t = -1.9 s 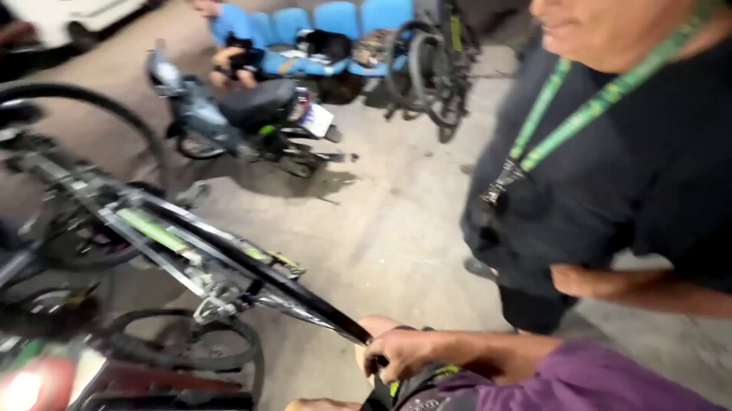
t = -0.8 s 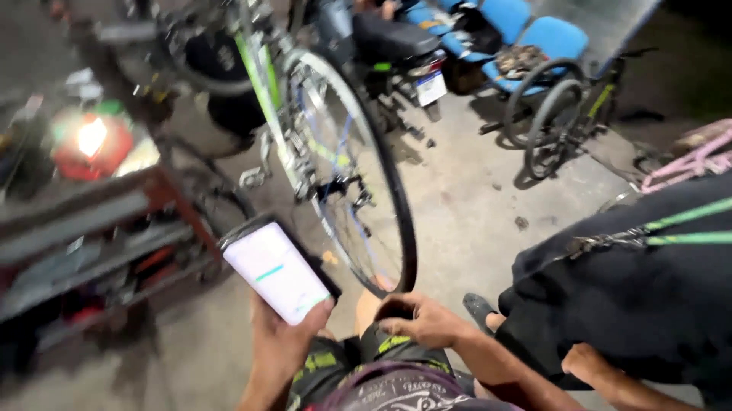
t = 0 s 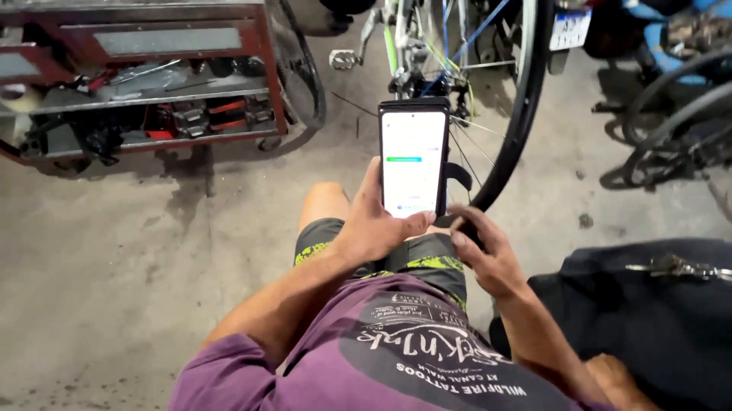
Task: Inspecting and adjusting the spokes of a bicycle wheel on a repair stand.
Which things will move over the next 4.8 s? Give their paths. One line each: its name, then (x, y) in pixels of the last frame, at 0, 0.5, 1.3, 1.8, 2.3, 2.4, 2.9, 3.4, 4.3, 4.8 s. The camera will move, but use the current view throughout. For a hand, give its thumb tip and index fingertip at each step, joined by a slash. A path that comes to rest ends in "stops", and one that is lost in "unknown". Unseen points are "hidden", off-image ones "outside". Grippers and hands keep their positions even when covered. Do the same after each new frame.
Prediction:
smartphone in black flip case: (413, 161) (449, 195) (408, 166) (400, 153) (398, 163) (401, 160) (402, 169) (394, 180) (384, 199) (379, 205)
small black and silver spoke wrench: (465, 228) (488, 216) (457, 250) (427, 267) (432, 265) stops
left hand: (435, 218)/(411, 168) (460, 253)/(444, 201) (389, 214)/(399, 170) (396, 215)/(398, 159) (385, 193)/(392, 169) (392, 195)/(398, 171) (395, 225)/(396, 168) (384, 202)/(387, 175) (375, 191)/(374, 179) (364, 188)/(366, 190)
right hand: (452, 233)/(447, 210) (475, 206)/(463, 218) (437, 250)/(434, 252) (414, 262)/(417, 261) (418, 260)/(420, 259) stops

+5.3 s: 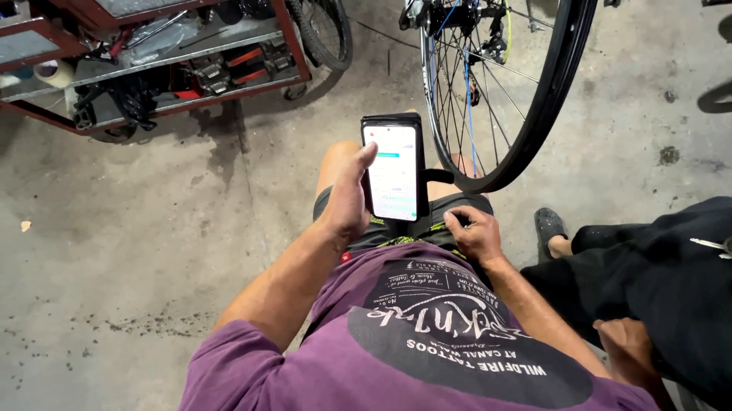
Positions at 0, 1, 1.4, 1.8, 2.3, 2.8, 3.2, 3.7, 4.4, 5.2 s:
smartphone in black flip case: (392, 170) (393, 168) (401, 163) (437, 160) (442, 158) (444, 153) (433, 148) (417, 141) (401, 136) (349, 112)
left hand: (375, 144)/(386, 144) (377, 138)/(382, 139) (384, 134)/(403, 137) (419, 172)/(423, 138) (424, 224)/(428, 153) (434, 223)/(440, 142) (424, 212)/(427, 133) (412, 209)/(416, 126) (399, 209)/(404, 141) (356, 173)/(342, 106)

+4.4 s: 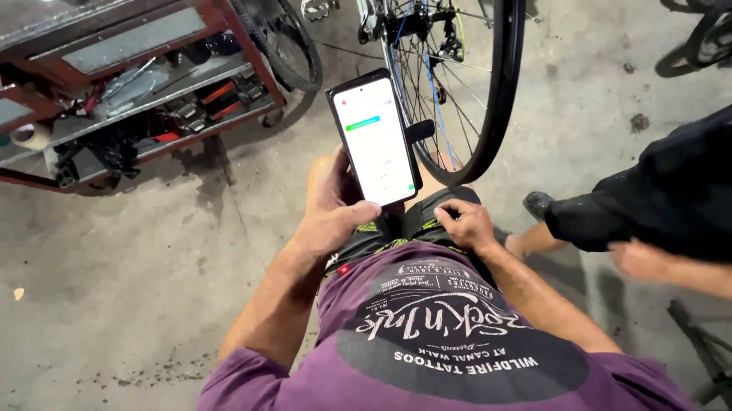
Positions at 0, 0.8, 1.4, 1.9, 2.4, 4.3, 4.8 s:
smartphone in black flip case: (375, 140) (293, 126) (223, 118) (182, 100) (151, 36) outside outside
small black and silver spoke wrench: (451, 212) (449, 208) (450, 201) (451, 195) hidden hidden hidden
left hand: (385, 209)/(379, 144) (340, 184)/(317, 122) (275, 152)/(248, 111) (216, 137)/(220, 118) (237, 118)/(204, 82) outside (220, 66)/(223, 66)
right hand: (435, 209)/(437, 207) (435, 208)/(436, 210) (435, 183)/(441, 182) (436, 195)/(441, 200) (436, 195)/(441, 191) unknown

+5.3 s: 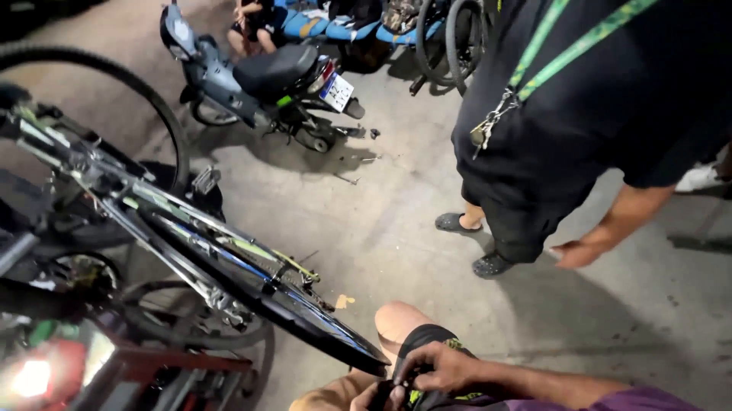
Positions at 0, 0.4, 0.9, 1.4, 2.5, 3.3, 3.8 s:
black bicycle rear wheel with blue spokes: (257, 285) (257, 285) (280, 287) (281, 289) (277, 291) stops
small black and silver spoke wrench: (395, 386) (397, 389) outside outside outside stops
left hand: (398, 390)/(400, 392) (400, 391)/(407, 394) outside outside outside stops
right hand: (420, 380)/(399, 382) (401, 391)/(393, 379) (356, 325)/(345, 313) (335, 357)/(343, 343) (346, 336)/(361, 342) (343, 328)/(336, 329) (344, 326)/(338, 327)

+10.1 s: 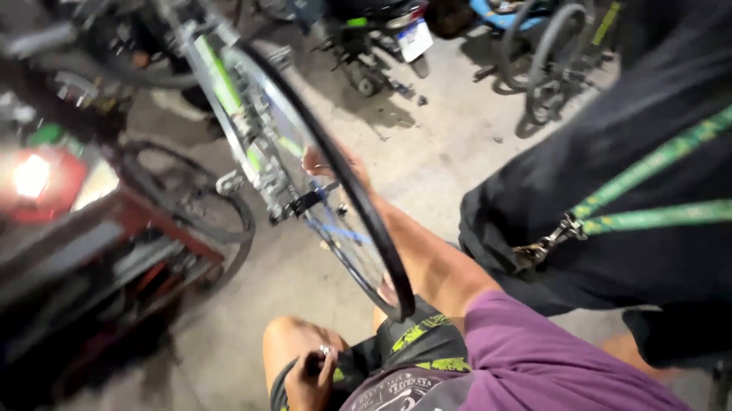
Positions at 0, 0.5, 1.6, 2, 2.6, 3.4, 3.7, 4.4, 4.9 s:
right hand: (327, 140)/(311, 156) (303, 130)/(301, 166) (318, 132)/(290, 136) (318, 151)/(293, 173) (336, 156)/(310, 175) (332, 171)/(308, 196) (326, 158)/(293, 188) (305, 122)/(286, 156) (314, 141)/(291, 175)

